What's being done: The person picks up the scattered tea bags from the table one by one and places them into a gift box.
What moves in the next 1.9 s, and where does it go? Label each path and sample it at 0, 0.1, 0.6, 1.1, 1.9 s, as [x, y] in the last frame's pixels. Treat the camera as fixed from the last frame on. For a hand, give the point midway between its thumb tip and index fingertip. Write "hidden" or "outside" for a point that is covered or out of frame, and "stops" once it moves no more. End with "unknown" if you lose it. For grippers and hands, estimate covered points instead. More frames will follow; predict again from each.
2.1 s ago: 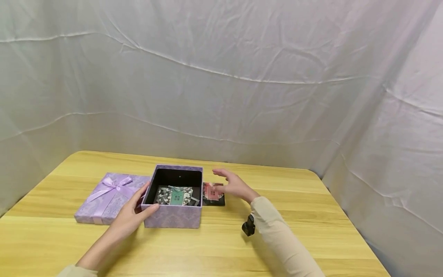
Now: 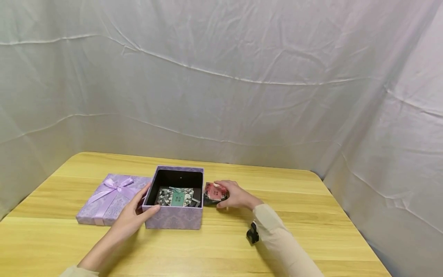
red and black tea bag: [216, 194] [216, 194] [218, 192] [222, 194] [216, 184]

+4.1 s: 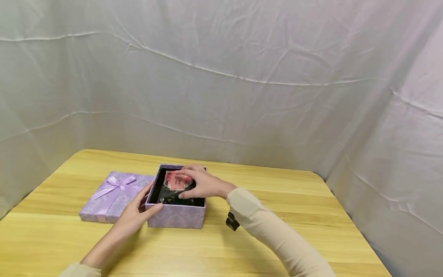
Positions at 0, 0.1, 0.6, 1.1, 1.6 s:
red and black tea bag: hidden [177, 185] [176, 188] [179, 191] [181, 194]

